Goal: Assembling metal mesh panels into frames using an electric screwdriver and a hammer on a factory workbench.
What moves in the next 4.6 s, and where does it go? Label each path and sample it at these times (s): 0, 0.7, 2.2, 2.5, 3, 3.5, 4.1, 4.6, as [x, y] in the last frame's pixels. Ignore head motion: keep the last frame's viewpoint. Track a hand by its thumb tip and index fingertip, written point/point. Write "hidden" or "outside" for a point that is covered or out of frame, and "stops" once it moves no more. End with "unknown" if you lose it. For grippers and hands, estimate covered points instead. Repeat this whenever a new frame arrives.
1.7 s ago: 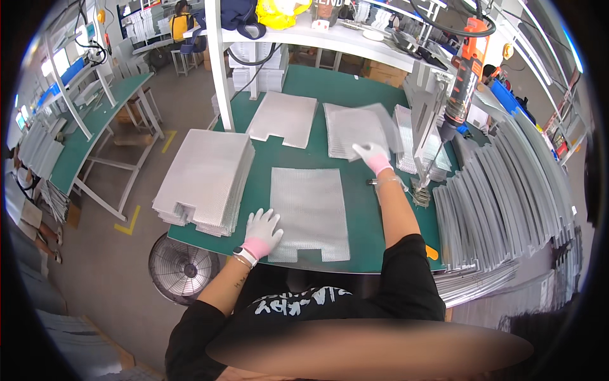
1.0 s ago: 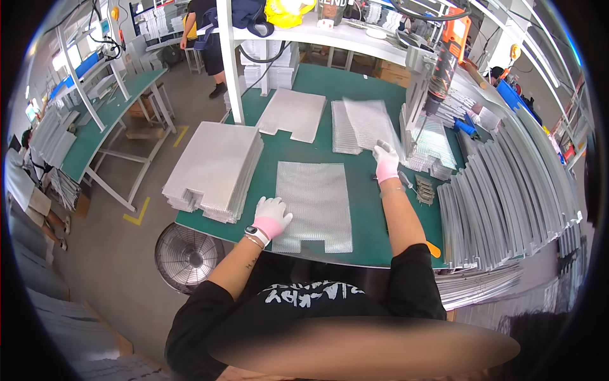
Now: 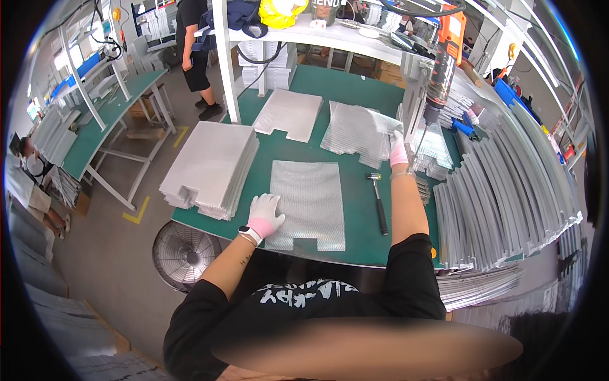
notched metal mesh sheet: [371, 135] [357, 138] [304, 205] stops
notched fine metal mesh sheet: [289, 114] [289, 114] [289, 114] [289, 114] [289, 114] [289, 114] [289, 114] [253, 75]
left hand: [281, 216]/[275, 205] [297, 206]/[292, 194] [281, 236]/[262, 214] [280, 237]/[262, 215] [280, 236]/[262, 214] [278, 231]/[265, 208] [283, 238]/[279, 218] [284, 237]/[280, 216]
right hand: [392, 131]/[397, 125] [404, 144]/[405, 136] [329, 233]/[344, 210] [329, 232]/[341, 213] [329, 232]/[341, 213] [331, 229]/[341, 213] [294, 139]/[303, 137] [300, 105]/[303, 94]

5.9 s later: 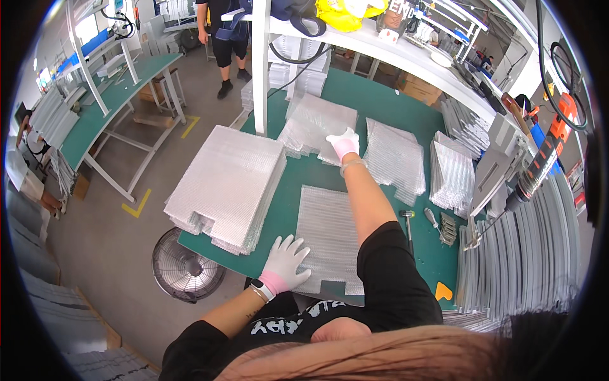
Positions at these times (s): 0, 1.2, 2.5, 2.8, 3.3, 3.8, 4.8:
notched fine metal mesh sheet: [319, 124] [314, 115] [346, 232] [335, 238] stops
right hand: [328, 137]/[347, 131] [346, 130]/[367, 122] [371, 273]/[396, 246] [360, 272]/[381, 248] [359, 272]/[371, 254] [396, 235]/[401, 226] [356, 262]/[369, 240]

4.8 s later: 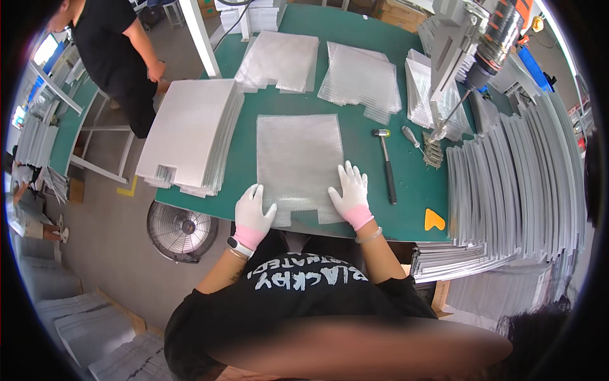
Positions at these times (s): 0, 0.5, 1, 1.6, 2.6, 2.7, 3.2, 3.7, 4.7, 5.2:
notched coarse metal mesh sheet: [430, 93] [430, 93] [440, 96] [421, 65] [302, 166] [302, 165] [302, 166] [298, 183] stops
gray-green plastic latch: hidden hidden hidden hidden hidden hidden hidden hidden [388, 177] [307, 243]
left hand: [273, 206]/[260, 186] [270, 207]/[261, 184] [275, 196]/[266, 171] [289, 213]/[285, 191] [283, 203]/[265, 177] [283, 204]/[265, 178] unknown
right hand: [331, 190]/[342, 165] [340, 180]/[351, 158] [434, 113]/[449, 110] [417, 110]/[437, 98] [336, 196]/[357, 166] [335, 196]/[355, 168] [333, 196]/[345, 175] [394, 139]/[397, 140] [394, 183]/[394, 177] [311, 240]/[309, 239]

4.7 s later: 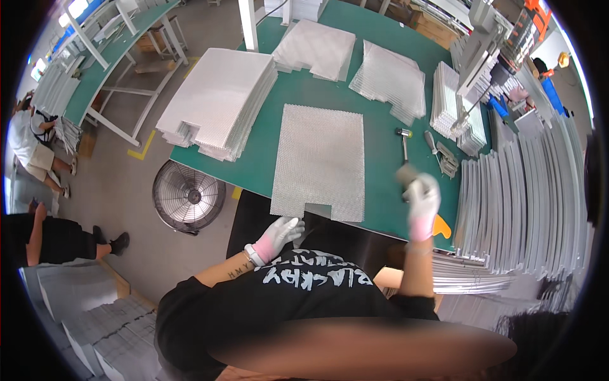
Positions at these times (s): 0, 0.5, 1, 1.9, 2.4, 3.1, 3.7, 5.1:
notched coarse metal mesh sheet: [320, 162] [320, 162] [320, 162] [320, 162] [322, 164] [327, 187] [326, 148] [326, 148]
gray-green plastic latch: [407, 176] [315, 228] [315, 228] [311, 230] [319, 224] [336, 244] hidden [321, 194]
left hand: [293, 218]/[302, 221] [295, 216]/[302, 222] [294, 217]/[304, 223] [300, 224]/[308, 230] [332, 205]/[339, 181] [339, 228]/[348, 205] [329, 217]/[340, 204] [186, 170]/[224, 178]
right hand: [412, 183]/[413, 177] [320, 227]/[318, 226] [322, 225]/[320, 226] [329, 226]/[323, 227] [330, 223]/[317, 225] [345, 232]/[339, 231] [411, 256]/[412, 253] [470, 282]/[466, 274]

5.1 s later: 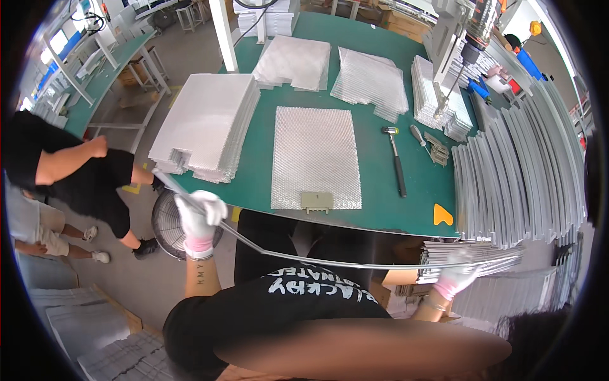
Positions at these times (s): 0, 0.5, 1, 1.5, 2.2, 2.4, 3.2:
notched coarse metal mesh sheet: [315, 156] [315, 156] [323, 172] [317, 144] [308, 143] [308, 142] [311, 149]
gray-green plastic latch: [317, 201] [317, 201] [303, 210] [310, 182] [305, 178] [304, 175] [310, 186]
bendable metal frame strip: [319, 262] [361, 255] [357, 249] [355, 245] [354, 243] [353, 243] [358, 237]
left hand: [183, 195]/[221, 198] [270, 217]/[274, 210] [332, 213]/[347, 211] [348, 183]/[355, 185] [344, 179]/[350, 179] [343, 178]/[349, 179] [267, 184]/[263, 172]
right hand: [481, 261]/[475, 253] [399, 158]/[390, 162] [361, 224]/[369, 204] [359, 211]/[362, 192] [353, 210]/[358, 191] [352, 210]/[355, 192] [350, 184]/[352, 184]

